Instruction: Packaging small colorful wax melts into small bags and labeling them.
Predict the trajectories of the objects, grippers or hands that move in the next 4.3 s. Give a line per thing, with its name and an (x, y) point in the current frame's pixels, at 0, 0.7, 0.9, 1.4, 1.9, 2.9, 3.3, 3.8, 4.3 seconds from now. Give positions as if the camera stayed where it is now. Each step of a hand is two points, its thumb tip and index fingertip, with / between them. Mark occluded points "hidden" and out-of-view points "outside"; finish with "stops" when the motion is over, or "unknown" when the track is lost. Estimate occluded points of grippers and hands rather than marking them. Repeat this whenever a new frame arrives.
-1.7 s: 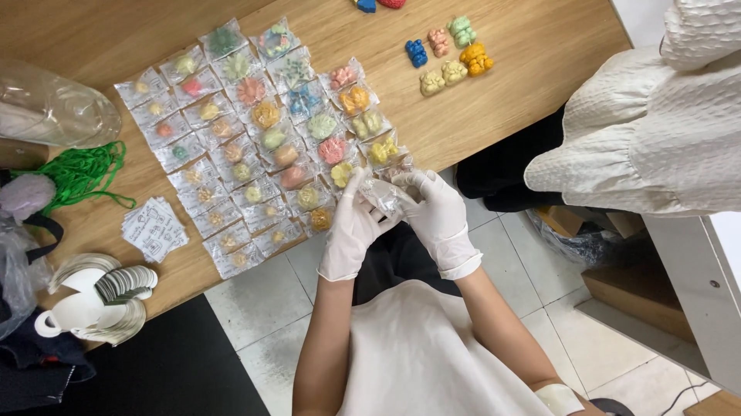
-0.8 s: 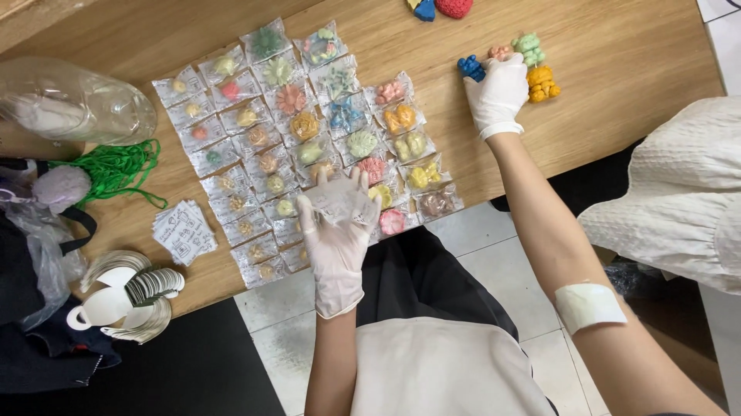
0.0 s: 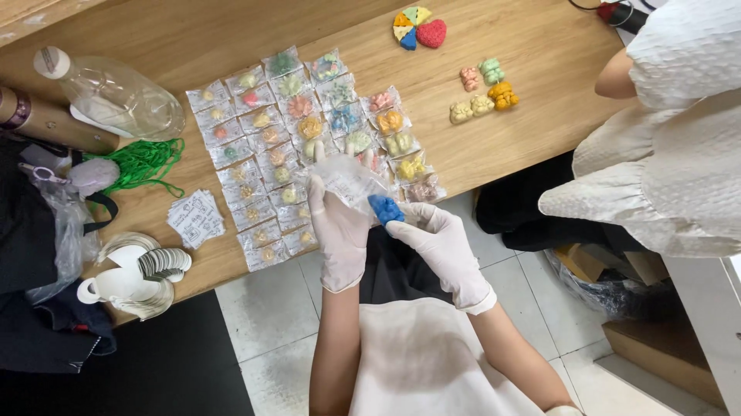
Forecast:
blue bear wax melt: (386, 209) (394, 233) (394, 247) (387, 258) (387, 258) (396, 251) (398, 244) (401, 248) (393, 246)
small printed plastic bag: (351, 185) (367, 210) (369, 233) (356, 247) (363, 260) (380, 257) (383, 254) stops
left hand: (314, 180)/(320, 143) (347, 225)/(357, 188) (339, 238)/(345, 210) (301, 259)/(352, 236) (350, 258)/(355, 250) (377, 251)/(384, 241) (386, 246)/(397, 227) (378, 241)/(394, 233) (373, 237)/(389, 230)
right hand: (393, 227)/(392, 210) (397, 251)/(402, 215) (403, 261)/(402, 233) (405, 267)/(395, 245) (403, 266)/(397, 247) (410, 255)/(405, 247) (410, 262)/(405, 240) (414, 256)/(411, 236) (410, 251)/(402, 233)

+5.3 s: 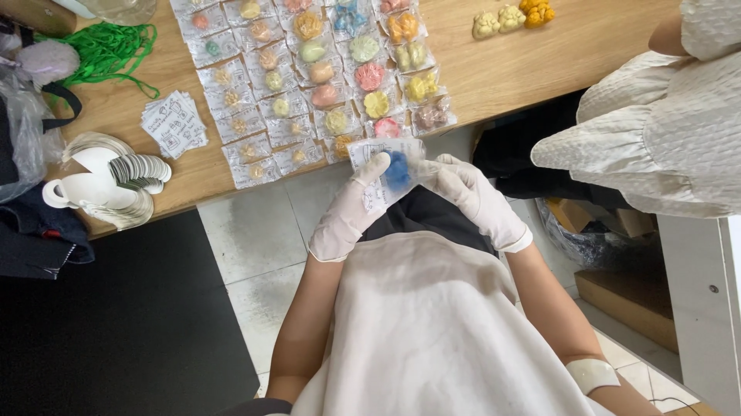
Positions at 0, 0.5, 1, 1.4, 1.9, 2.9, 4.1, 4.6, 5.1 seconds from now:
blue bear wax melt: (396, 170) (407, 152) (437, 115) (425, 118) (420, 130) hidden hidden hidden hidden
small printed plastic bag: (388, 171) (402, 155) (436, 122) (437, 111) (440, 112) (432, 155) (423, 207) (419, 202) (422, 211)
left hand: (382, 159)/(400, 149) (392, 142)/(412, 132) (404, 108)/(445, 92) (389, 97)/(444, 85) (413, 100)/(434, 79) (379, 161)/(403, 135) (408, 205)/(416, 193) (401, 197)/(386, 180) (401, 194)/(413, 184)
right hand: (438, 178)/(409, 172) (412, 163)/(420, 157) (451, 103)/(464, 85) (479, 82)/(482, 72) (468, 95)/(461, 79) (460, 128)/(467, 127) (436, 189)/(433, 187) (435, 196)/(426, 181) (437, 198)/(434, 193)

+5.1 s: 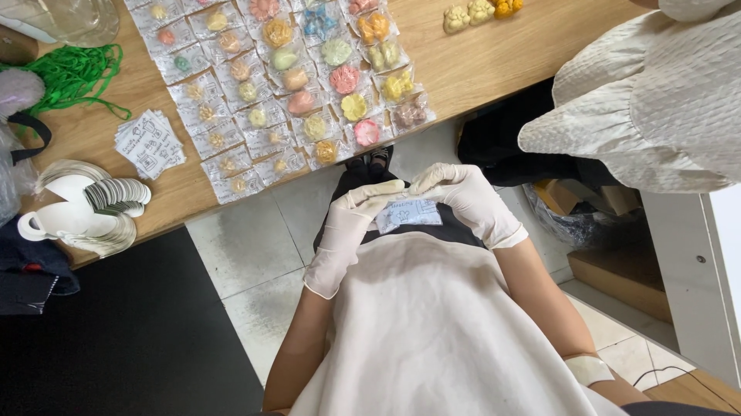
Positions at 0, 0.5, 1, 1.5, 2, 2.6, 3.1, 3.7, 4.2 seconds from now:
blue bear wax melt: hidden hidden hidden (410, 202) (416, 135) outside (365, 7) (366, 12) outside
small printed plastic bag: (408, 211) (410, 202) (406, 197) (415, 198) (418, 133) outside (367, 6) (367, 12) outside
left hand: (385, 196)/(396, 185) (389, 206)/(395, 189) (393, 213)/(390, 184) (409, 222)/(408, 176) (410, 156)/(412, 131) outside (363, 18)/(360, 7) (361, 24)/(364, 8) (270, 138)/(265, 127)
right hand: (421, 198)/(417, 192) (427, 199)/(414, 189) (420, 213)/(414, 186) (422, 208)/(414, 187) (436, 154)/(437, 121) (455, 174)/(448, 170) (460, 178)/(450, 176) (462, 186)/(452, 183) (461, 170)/(448, 169)

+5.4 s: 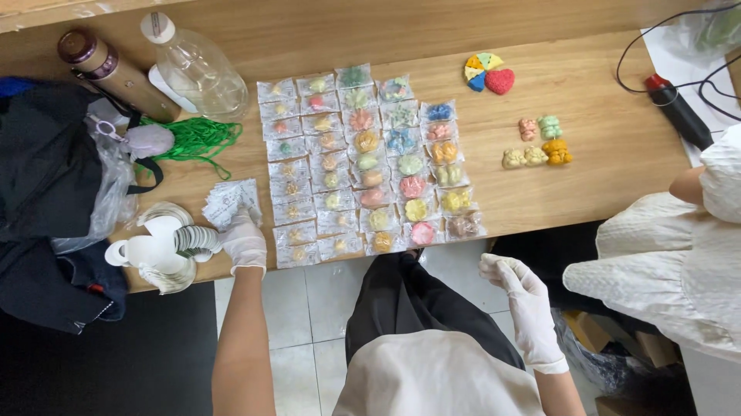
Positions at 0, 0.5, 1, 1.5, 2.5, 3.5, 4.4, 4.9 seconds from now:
small printed plastic bag: (235, 201) (218, 197) (415, 216) (436, 239) (476, 208) (456, 239) (465, 244) (468, 251)
left hand: (254, 216)/(250, 216) (214, 194)/(213, 208) (380, 212)/(388, 211) (403, 217)/(405, 204) (576, 354)/(523, 267) (425, 231)/(423, 214) (460, 238)/(458, 200) (466, 246)/(443, 215)
right hand: (501, 264)/(485, 260) (504, 257)/(491, 250) (442, 237)/(455, 206) (476, 233)/(467, 227) (524, 217)/(550, 194) (462, 262)/(466, 238) (477, 248)/(480, 237) (484, 242)/(488, 237)

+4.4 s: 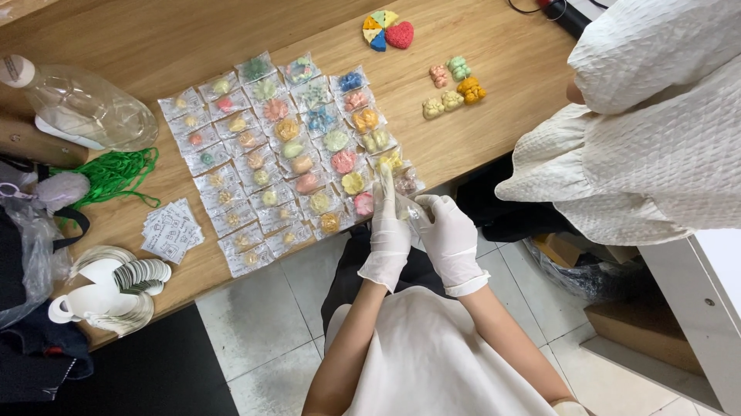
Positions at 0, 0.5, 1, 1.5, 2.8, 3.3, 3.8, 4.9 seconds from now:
pink bear wax melt: (439, 75) (439, 75) (439, 75) (439, 75) (375, 192) (385, 202) (394, 202) (381, 194)
small printed plastic bag: (408, 209) (413, 215) (410, 214) (344, 200) (343, 166) (357, 163) (368, 164) (385, 178)
left hand: (404, 205)/(390, 169) (409, 211)/(384, 187) (393, 185)/(411, 189) (317, 182)/(333, 175) (308, 164)/(321, 134) (342, 173)/(354, 161) (368, 169)/(375, 195) (365, 173)/(373, 179)
right hand: (418, 210)/(418, 198) (423, 203)/(426, 197) (420, 207)/(419, 192) (451, 102)/(466, 93) (383, 211)/(381, 193) (394, 218)/(406, 181) (409, 215)/(422, 188) (407, 197)/(433, 173)

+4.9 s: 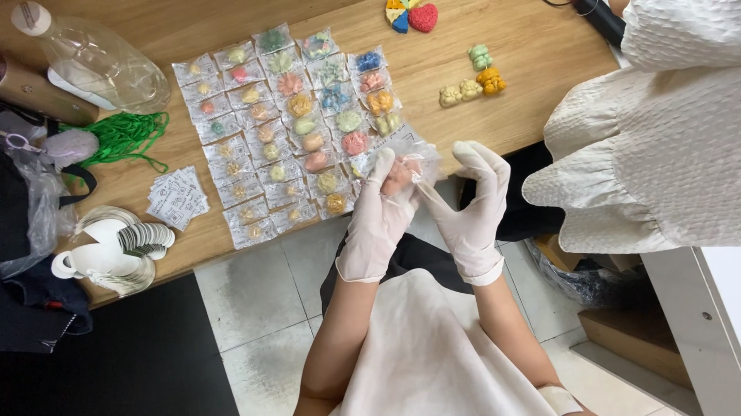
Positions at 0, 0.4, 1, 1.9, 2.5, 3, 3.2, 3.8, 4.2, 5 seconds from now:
pink bear wax melt: (399, 176) (432, 186) (445, 199) (436, 200) (420, 196) (411, 206) (410, 209) (431, 225) hidden hidden
small printed plastic bag: (403, 162) (426, 188) (438, 201) (449, 208) (439, 199) (436, 198) (435, 199) (429, 217) (429, 193) (431, 199)
left hand: (381, 156)/(389, 163) (380, 178)/(404, 163) (430, 230)/(414, 157) (413, 194)/(424, 185) (398, 182)/(412, 180) (413, 192)/(414, 184) (412, 195)/(415, 189) (425, 206)/(447, 195) (432, 238)/(434, 195) (402, 199)/(401, 176)
right hand: (425, 182)/(454, 158) (448, 164)/(454, 160) (474, 160)/(470, 163) (474, 202)/(500, 202) (473, 208)/(457, 201) (456, 215)/(433, 193) (457, 220)/(439, 200) (451, 236)/(445, 195) (443, 203)/(455, 190) (455, 185)/(462, 163)

